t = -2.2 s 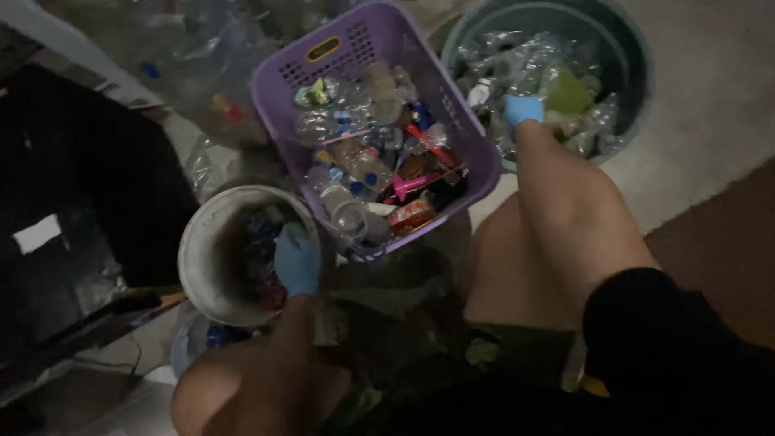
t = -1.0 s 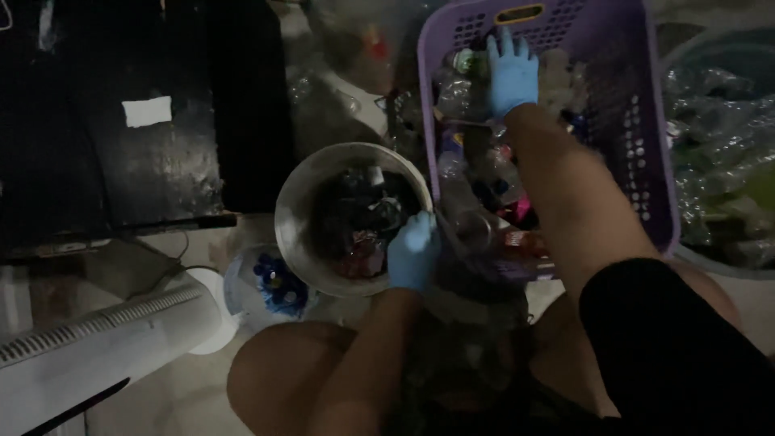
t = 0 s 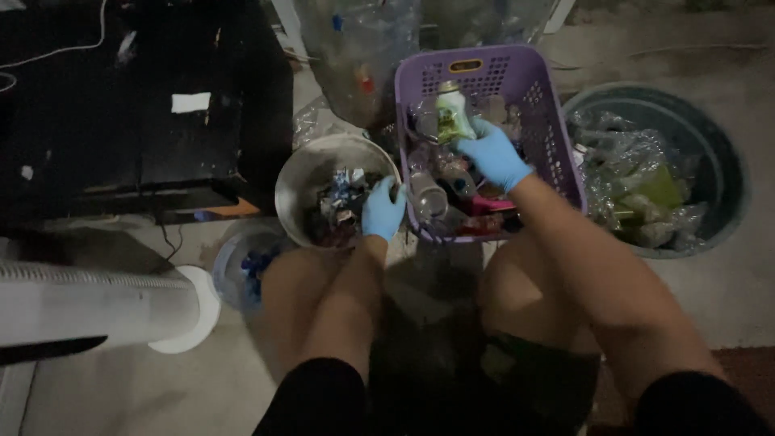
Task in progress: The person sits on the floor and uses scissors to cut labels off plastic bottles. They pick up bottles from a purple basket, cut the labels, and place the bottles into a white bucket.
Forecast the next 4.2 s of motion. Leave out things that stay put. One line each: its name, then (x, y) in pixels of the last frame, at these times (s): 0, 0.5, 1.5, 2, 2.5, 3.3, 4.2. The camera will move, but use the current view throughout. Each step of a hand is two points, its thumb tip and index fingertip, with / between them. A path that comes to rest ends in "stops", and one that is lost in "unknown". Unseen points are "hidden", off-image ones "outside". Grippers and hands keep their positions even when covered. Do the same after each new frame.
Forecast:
small plastic bottle with green label: (453, 115) (402, 189) (378, 189) (380, 180) (369, 172) (361, 165) (362, 172)
scissors with dark purple handles: (434, 233) (428, 230) (416, 224) (422, 224) (426, 217) (424, 236) (420, 235)
green and yellow bottle label: (452, 116) (404, 193) (380, 189) (381, 181) (372, 173) (364, 168) (365, 173)
left hand: (405, 187)/(394, 181) (413, 183)/(403, 179) (373, 176)/(365, 175) (365, 170)/(370, 171) (348, 163)/(348, 161) (371, 164)/(351, 152) (343, 165)/(349, 162)
right hand: (454, 150)/(456, 134) (395, 242)/(412, 208) (408, 234)/(420, 209) (435, 238)/(444, 239) (426, 232)/(423, 212) (423, 240)/(424, 247) (417, 251)/(413, 239)

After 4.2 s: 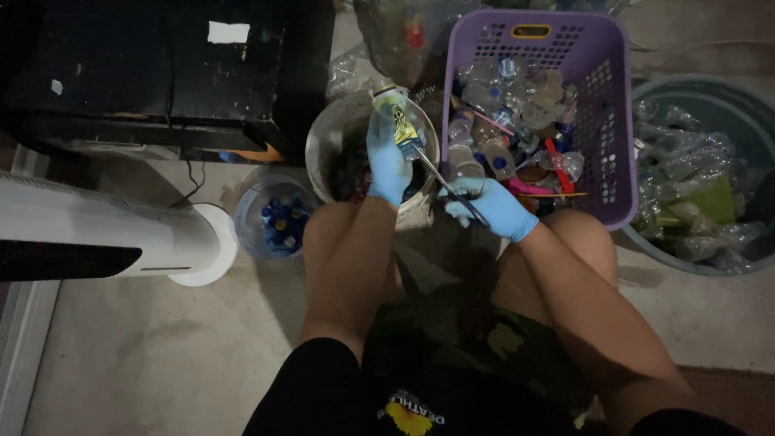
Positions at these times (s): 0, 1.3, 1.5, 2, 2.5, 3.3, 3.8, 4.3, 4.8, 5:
small plastic bottle with green label: (398, 124) (387, 129) (393, 129) (396, 129) (441, 142) (483, 129) (484, 133) (483, 137) (480, 146) (483, 147)
scissors with dark purple handles: (453, 193) (473, 187) (460, 192) (454, 190) (473, 209) stops
green and yellow bottle label: (401, 125) (392, 132) (397, 131) (399, 130) (441, 145) (481, 133) (482, 133) stops
left hand: (385, 107)/(392, 105) (366, 109)/(377, 115) (373, 110)/(376, 109) (376, 112)/(381, 111) (454, 130)/(438, 125) (461, 162)/(460, 158) (448, 146)/(446, 151) (456, 156)/(452, 153) (476, 172)/(476, 167) (472, 163)/(466, 158)
right hand: (447, 208)/(445, 195) (472, 190)/(479, 187) (468, 200)/(475, 197) (465, 199)/(472, 205) (453, 155)/(449, 150) (457, 148)/(470, 158) (463, 151)/(468, 146) (472, 147)/(477, 133) (468, 147)/(474, 141) (473, 142)/(480, 136)

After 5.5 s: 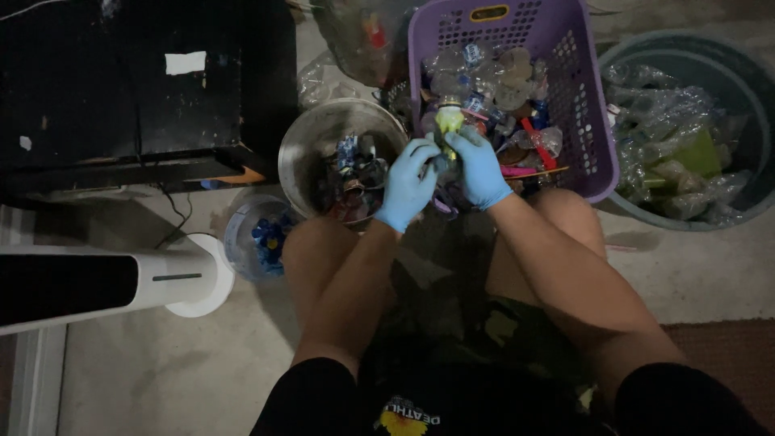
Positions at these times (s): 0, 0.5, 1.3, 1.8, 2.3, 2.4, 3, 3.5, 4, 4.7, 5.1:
small plastic bottle with green label: (449, 136) (455, 137) (450, 144) (449, 146) (444, 149) (441, 148) (444, 142) (442, 144) (434, 146) stops
green and yellow bottle label: (449, 126) (456, 127) (452, 132) (452, 134) (414, 157) (411, 155) (445, 158) (436, 145) (416, 158) (402, 153) (421, 163)
left hand: (433, 164)/(441, 154) (437, 163)/(440, 147) (430, 167)/(432, 158) (448, 158)/(422, 133) (424, 152)/(421, 150) (421, 149)/(422, 145) (438, 171)/(434, 150) (440, 166)/(425, 143) (417, 148)/(410, 145) (391, 141)/(393, 141) (410, 144)/(412, 145)
right hand: (441, 131)/(449, 126) (449, 131)/(447, 122) (433, 141)/(436, 135) (444, 137)/(447, 136) (434, 158)/(445, 129) (435, 152)/(438, 131) (462, 124)/(450, 126) (454, 141)/(443, 131) (436, 143)/(452, 114) (434, 162)/(437, 129) (430, 169)/(435, 126)

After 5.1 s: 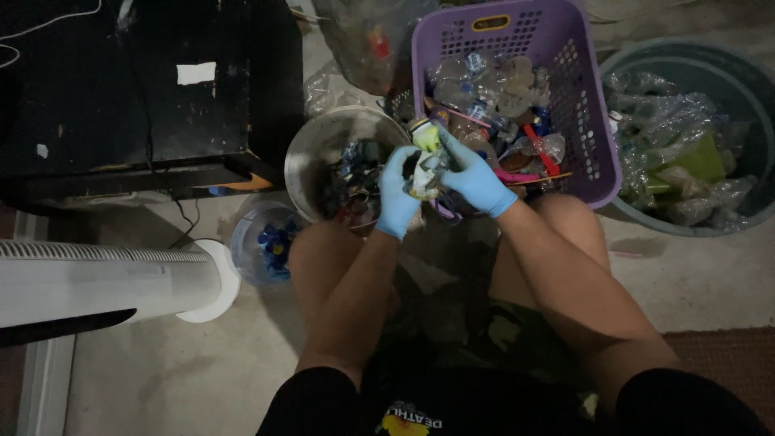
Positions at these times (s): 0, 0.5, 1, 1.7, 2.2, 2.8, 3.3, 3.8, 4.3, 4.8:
small plastic bottle with green label: (431, 150) (428, 150) (427, 150) (447, 156) (426, 148) (436, 154) (438, 157) (437, 155) (437, 156) (440, 174)
green and yellow bottle label: (424, 170) (419, 166) (421, 163) (411, 168) (412, 173) (414, 166) (398, 159) (408, 164) (415, 166) (406, 170)
left hand: (412, 150)/(415, 151) (406, 153)/(402, 163) (422, 159)/(415, 153) (385, 144)/(406, 151) (412, 156)/(396, 142) (389, 152)/(391, 152) (375, 148)/(394, 139) (391, 143)/(390, 145) (415, 152)/(410, 144) (391, 133)/(393, 146)
right hand: (433, 175)/(437, 132) (435, 173)/(435, 136) (428, 168)/(435, 128) (419, 180)/(448, 124) (424, 172)/(437, 133) (417, 188)/(447, 120) (435, 166)/(434, 146) (435, 155)/(434, 143) (434, 167)/(440, 127) (438, 171)/(434, 135)

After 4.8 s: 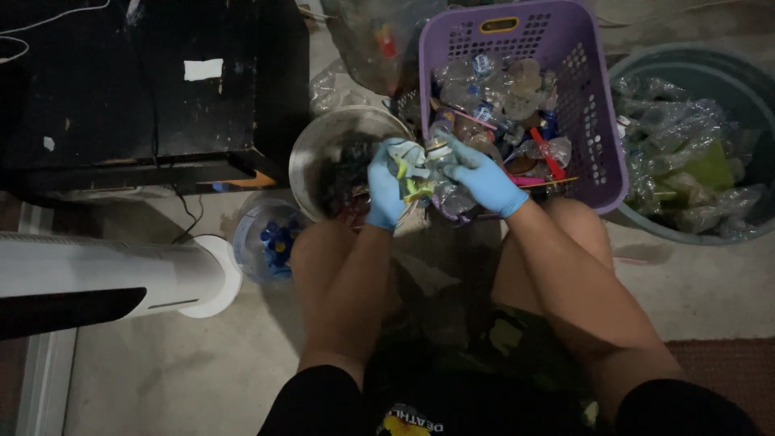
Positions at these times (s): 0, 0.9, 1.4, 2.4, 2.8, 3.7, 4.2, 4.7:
small plastic bottle with green label: (446, 176) (443, 169) (443, 166) (447, 163) (447, 163) (454, 153) (462, 155) (448, 185)
green and yellow bottle label: (412, 172) (422, 180) (424, 176) (426, 183) (421, 174) (416, 166) (339, 154) hidden
left hand: (397, 134)/(399, 148) (435, 162)/(427, 153) (425, 169)/(424, 154) (438, 163)/(432, 161) (418, 141)/(412, 160) (413, 151)/(407, 143) (352, 155)/(334, 145) (386, 146)/(378, 138)
right hand: (443, 173)/(440, 137) (438, 185)/(445, 139) (438, 186)/(441, 146) (442, 185)/(450, 136) (436, 176)/(444, 143) (438, 178)/(459, 127) (446, 167)/(466, 132) (442, 161)/(442, 160)

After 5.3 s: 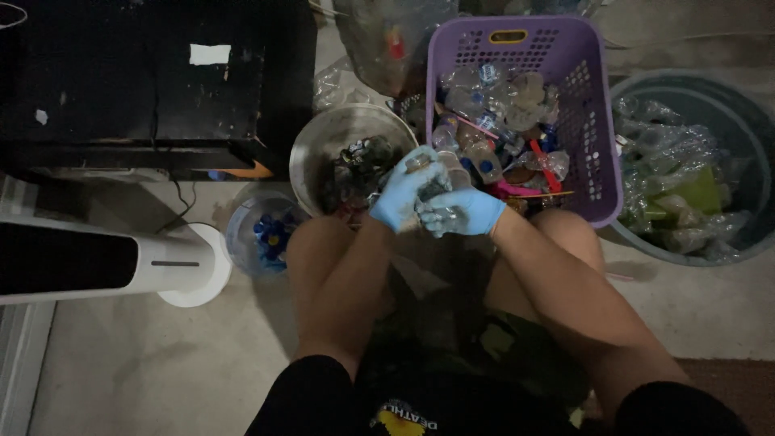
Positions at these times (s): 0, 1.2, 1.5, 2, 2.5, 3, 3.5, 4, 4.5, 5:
small plastic bottle with green label: (434, 194) (431, 195) (414, 182) (465, 148) (673, 139) (647, 180) hidden hidden hidden hidden
clear bottle with blue label: (467, 99) (467, 99) (467, 99) (467, 99) (467, 99) (467, 99) (467, 99) (467, 99) (480, 107) (480, 114)
left hand: (446, 165)/(442, 158) (429, 155)/(430, 148) (403, 160)/(402, 160) (411, 150)/(397, 146) (440, 182)/(431, 177) (437, 190)/(429, 179) (428, 188)/(424, 181) (419, 188)/(409, 177) (427, 184)/(423, 170) (424, 156)/(405, 148)
right hand: (428, 200)/(425, 207) (415, 215)/(418, 221) (421, 195)/(424, 169) (449, 169)/(456, 156) (652, 144)/(654, 141) (630, 182)/(659, 190) (656, 123)/(695, 103) (493, 138)/(513, 136) (487, 130)/(503, 120) (502, 135)/(514, 109)

